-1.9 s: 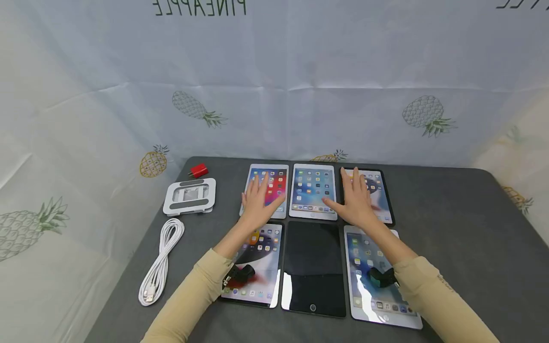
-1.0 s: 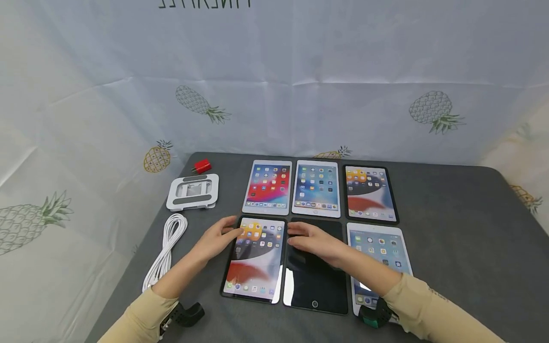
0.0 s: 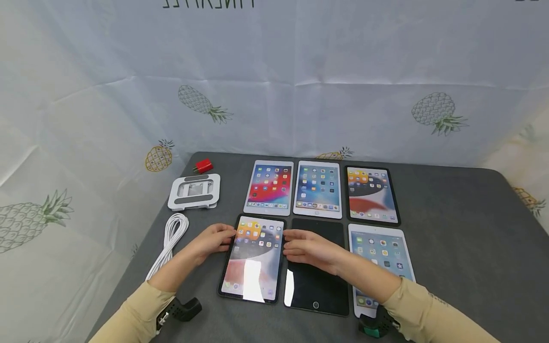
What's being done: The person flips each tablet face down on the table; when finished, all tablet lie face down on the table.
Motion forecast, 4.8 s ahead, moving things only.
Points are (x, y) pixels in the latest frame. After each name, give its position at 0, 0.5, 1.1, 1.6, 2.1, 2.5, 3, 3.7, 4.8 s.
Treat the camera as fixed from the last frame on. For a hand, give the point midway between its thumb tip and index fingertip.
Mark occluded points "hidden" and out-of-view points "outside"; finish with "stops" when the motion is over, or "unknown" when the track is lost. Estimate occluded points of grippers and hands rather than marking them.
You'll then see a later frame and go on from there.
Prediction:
silver tablet with thin black bezel: (253, 258) (251, 254) (259, 252) (266, 251) (275, 250) (279, 251) (281, 252) (256, 256) (254, 256)
left hand: (234, 235) (230, 226) (243, 222) (257, 223) (266, 229) (269, 244) (265, 244) (244, 235) (254, 233)
right hand: (285, 241) (270, 246) (255, 236) (261, 225) (270, 224) (281, 228) (288, 230) (282, 248) (287, 242)

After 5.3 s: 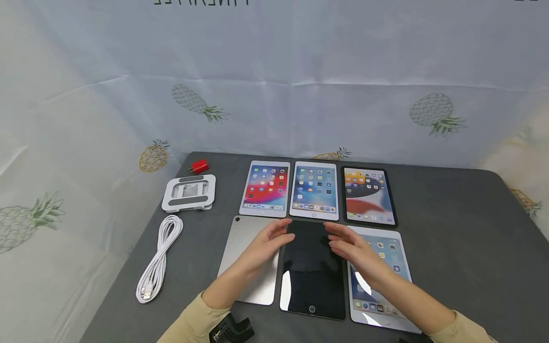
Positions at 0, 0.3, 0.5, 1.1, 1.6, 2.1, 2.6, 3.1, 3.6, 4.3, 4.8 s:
space gray tablet with black front and home button: (313, 268) (313, 268) (313, 268) (313, 268) (313, 267) (313, 267) (308, 264) (306, 264) (308, 262) stops
left hand: (291, 230) (294, 237) (295, 237) (290, 233) (288, 232) (286, 230) (282, 229) (282, 229) (288, 231) (296, 224) (304, 222)
right hand: (328, 235) (342, 240) stops

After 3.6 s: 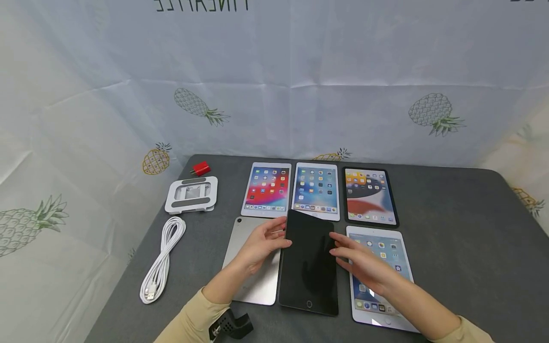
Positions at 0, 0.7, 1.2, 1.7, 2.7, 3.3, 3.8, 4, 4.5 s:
space gray tablet with black front and home button: (309, 262) (307, 260) (307, 259) (310, 259) (332, 262) (339, 265) (340, 266) (334, 266) (318, 265)
left hand: (289, 232) (297, 224) (304, 222) (309, 224) (319, 253) (317, 256) (314, 254) (310, 251) (299, 249)
right hand: (332, 245) (320, 245) (316, 243) (315, 236) (345, 236) (363, 243) (365, 246) (361, 247) (348, 255)

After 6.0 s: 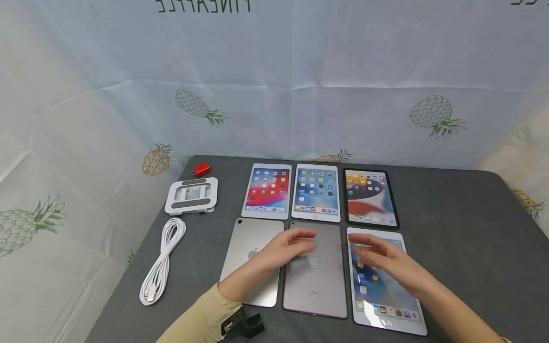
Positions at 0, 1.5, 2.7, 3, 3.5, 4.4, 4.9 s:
gold tablet with white front: (383, 278) (383, 278) (370, 270) (361, 267) (361, 266) (368, 265) (380, 269)
left hand: (316, 242) (352, 249) (344, 239) (343, 240) (345, 237) (369, 231) (371, 254)
right hand: (356, 246) (415, 260) (394, 254) (381, 251) (362, 248) (369, 240) (392, 242)

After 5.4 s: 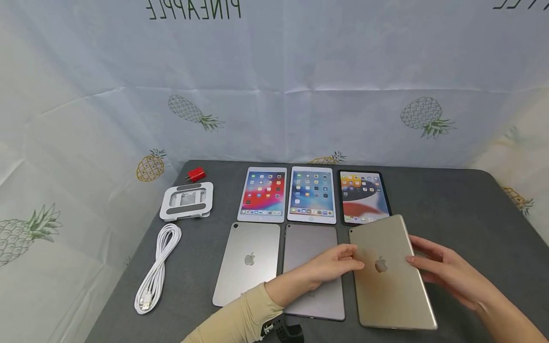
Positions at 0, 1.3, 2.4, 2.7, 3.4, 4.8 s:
left hand: (362, 261) (363, 262) (356, 237) (349, 210) (345, 203) (347, 203)
right hand: (411, 249) (406, 261) (396, 236) (388, 213) (392, 209) (392, 205)

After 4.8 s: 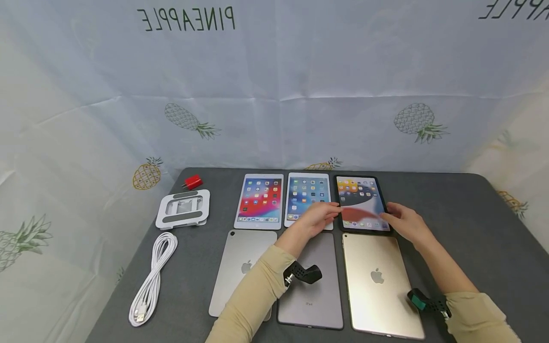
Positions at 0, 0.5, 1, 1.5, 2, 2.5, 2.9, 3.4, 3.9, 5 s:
dark gray tablet with thin black bezel: (361, 203) (360, 199) (351, 196) (348, 193) (352, 191) (362, 191) (370, 192) (374, 195) (367, 198) (361, 201)
left hand: (343, 208) (340, 204) (338, 201) (338, 195) (353, 190) (361, 209) (363, 218) (362, 220) (356, 219) (354, 221)
right hand: (388, 210) (384, 210) (364, 210) (350, 199) (357, 188) (375, 186) (391, 187) (402, 194) (398, 203) (390, 211)

